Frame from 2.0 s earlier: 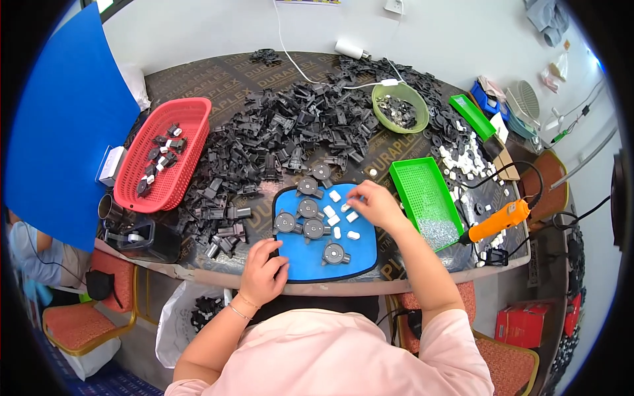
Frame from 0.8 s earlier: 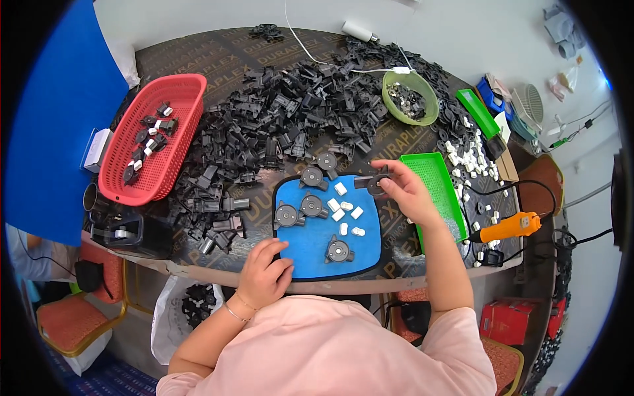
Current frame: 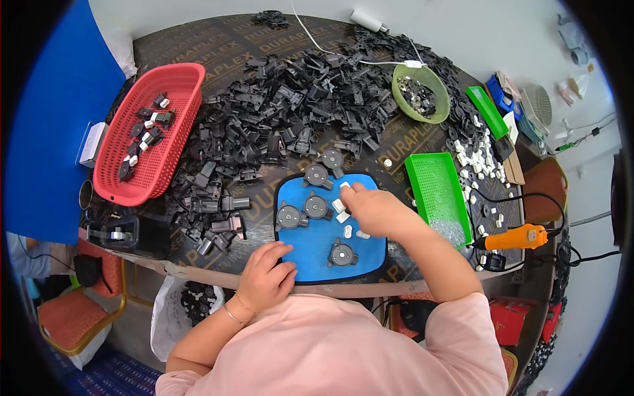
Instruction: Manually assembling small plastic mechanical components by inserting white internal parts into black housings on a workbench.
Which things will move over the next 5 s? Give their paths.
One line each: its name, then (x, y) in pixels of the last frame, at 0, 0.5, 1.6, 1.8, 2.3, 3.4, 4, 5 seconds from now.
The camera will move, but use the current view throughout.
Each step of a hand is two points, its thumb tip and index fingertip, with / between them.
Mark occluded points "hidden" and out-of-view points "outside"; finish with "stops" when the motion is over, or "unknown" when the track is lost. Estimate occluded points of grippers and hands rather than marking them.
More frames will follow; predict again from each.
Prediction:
round black plastic housing: (333, 159) (333, 159) (378, 225) (375, 222) (369, 210) (401, 178) stops
round black plastic housing: (317, 176) (317, 176) (317, 176) (317, 176) (317, 176) (316, 177) (362, 170) (346, 181)
small white plastic insert: (362, 213) (362, 213) (362, 213) (362, 213) (358, 212) (409, 186) stops
right hand: (358, 215)/(354, 202) (381, 186)/(385, 164) (388, 227)/(380, 221) (384, 224)/(377, 217) (380, 214)/(371, 205) (331, 177)/(308, 165) (357, 167)/(368, 155) (342, 185)/(353, 172)

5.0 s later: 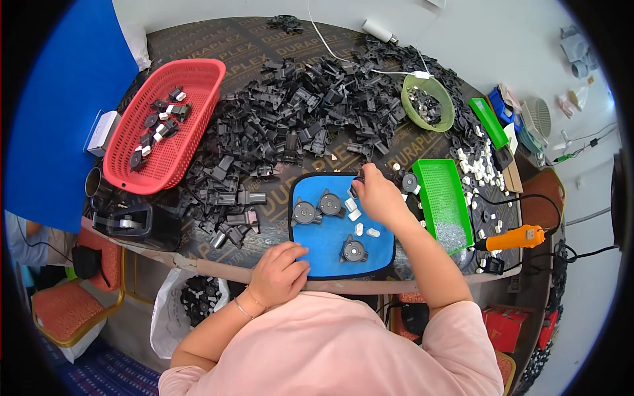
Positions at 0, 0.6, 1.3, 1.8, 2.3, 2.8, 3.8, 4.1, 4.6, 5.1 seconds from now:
round black plastic housing: (360, 181) (376, 184) stops
round black plastic housing: (330, 205) (330, 205) (377, 204) (383, 225) (393, 218) (384, 230) (413, 210) stops
round black plastic housing: (354, 251) (354, 251) (354, 251) (354, 251) (354, 251) (354, 251) (354, 251) (354, 251) (352, 252) (383, 231)
right hand: (354, 186)/(364, 175) (386, 178)/(389, 158) (383, 198)/(382, 186) (387, 235)/(379, 220) (385, 226)/(390, 208) (379, 241)/(382, 222) (368, 236)/(355, 227) (362, 236)/(364, 226) (363, 257)/(347, 236) (383, 241)/(380, 227)

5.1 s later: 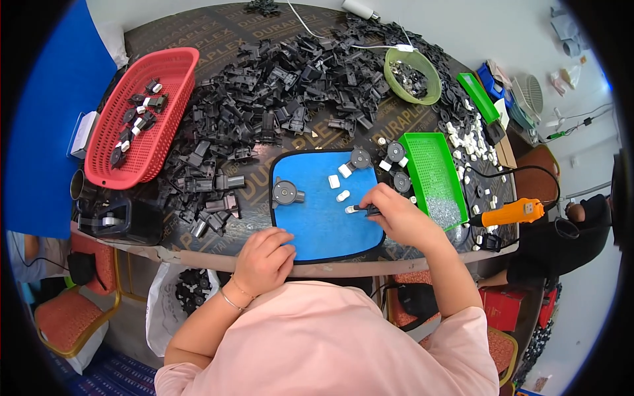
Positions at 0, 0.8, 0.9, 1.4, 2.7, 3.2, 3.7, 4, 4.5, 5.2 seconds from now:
round black plastic housing: (360, 158) (360, 158) (360, 158) (360, 158) (360, 158) (360, 158) (360, 158) (357, 156) (358, 149) (221, 171)
round black plastic housing: (371, 209) (353, 208) (354, 207) (389, 183) hidden hidden hidden hidden hidden hidden
round black plastic housing: (285, 193) (285, 193) (285, 193) (288, 192) (347, 197) (343, 191) (389, 183) hidden hidden hidden
small white plastic insert: (345, 170) (345, 170) (345, 170) (345, 170) (345, 170) (345, 170) (345, 170) (346, 171) (347, 172) (227, 199)
left hand: (290, 254)/(290, 251) (291, 254)/(290, 250) (292, 253)/(291, 249) (292, 253)/(291, 248) (293, 255)/(292, 251) (290, 254)/(290, 245) (316, 219)/(327, 210) (349, 168)/(348, 142) (355, 162)/(348, 141) (239, 170)/(234, 152)
right hand: (372, 219)/(367, 204) (362, 216)/(352, 207) (368, 216)/(358, 204) (305, 187)/(283, 174) (358, 201)/(344, 194) (350, 202)/(336, 185) (375, 196)/(388, 171) (368, 190)/(379, 173) (392, 148)/(391, 152) (380, 172)/(379, 156)

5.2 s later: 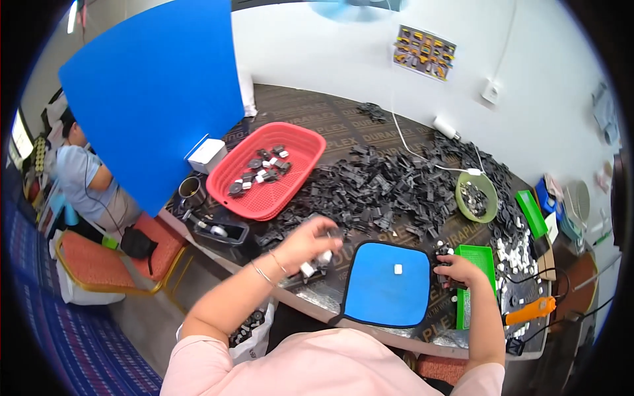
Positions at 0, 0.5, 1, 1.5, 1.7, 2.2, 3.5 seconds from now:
small white plastic insert: (398, 268) (398, 268) (398, 268) (398, 268) (398, 268) (396, 283) (396, 283)
left hand: (338, 240)/(336, 227) (280, 250)/(274, 230) (265, 304)/(261, 295) (293, 292)/(292, 285) (332, 297)/(334, 287) (359, 299)/(362, 282) (363, 289)/(363, 280)
right hand: (434, 271)/(436, 259) (428, 242)/(431, 231) (299, 102)/(292, 115) (361, 269)/(365, 257) (383, 294)/(396, 268) (410, 265)/(414, 246) (414, 239)/(418, 220)

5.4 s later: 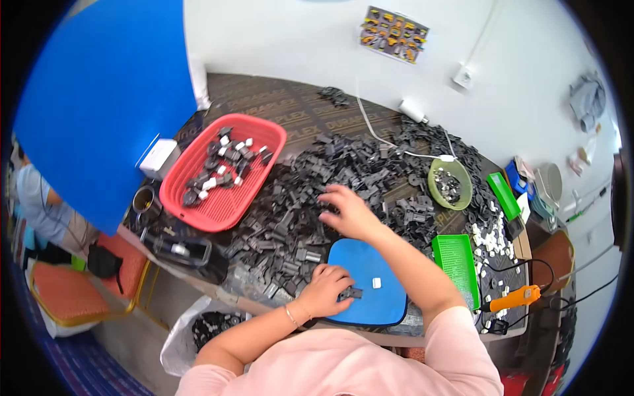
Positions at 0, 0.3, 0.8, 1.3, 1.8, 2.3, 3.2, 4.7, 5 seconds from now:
stainless steel mug: (146, 201) (146, 201) (146, 201) (146, 201) (146, 201) (146, 201) (147, 203) (273, 235) (411, 326)
white cable with inline switch: (447, 157) (447, 157) (447, 157) (425, 134) (421, 173) (422, 184) stops
left hand: (349, 301)/(353, 283) (346, 303)/(348, 286) (337, 309)/(340, 292) (325, 324)/(329, 310) (342, 305)/(341, 288) (350, 297)/(351, 273) (137, 215)/(142, 221) (239, 265)/(252, 246) (397, 363)/(401, 331)
right hand: (320, 223)/(319, 201) (405, 171)/(407, 170) (412, 153)/(425, 140) (392, 135)/(399, 130) (387, 179)/(391, 176) (399, 217)/(390, 203) (365, 332)/(366, 327) (358, 329)/(358, 324) (358, 329)/(358, 324)

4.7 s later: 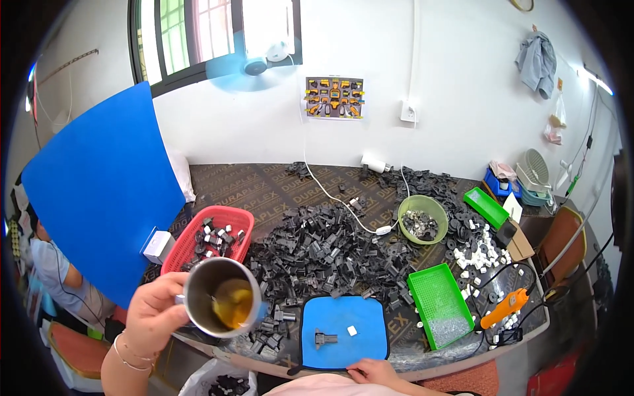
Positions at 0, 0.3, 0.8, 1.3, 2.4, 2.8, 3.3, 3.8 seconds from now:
stainless steel mug: (223, 296) (319, 355) (357, 354) (357, 368) (351, 366) (346, 362) (160, 266) (140, 289)
left hand: (189, 309)/(197, 299) (260, 367)/(270, 348) (284, 375)/(274, 358) outside/(271, 386) outside outside (132, 281)/(138, 277) (131, 291)/(133, 291)
right hand: (349, 373)/(349, 369) (350, 374)/(350, 369) (351, 372)/(351, 369) (350, 373)/(350, 370) (359, 367)/(362, 365) (355, 368)/(358, 365) stops

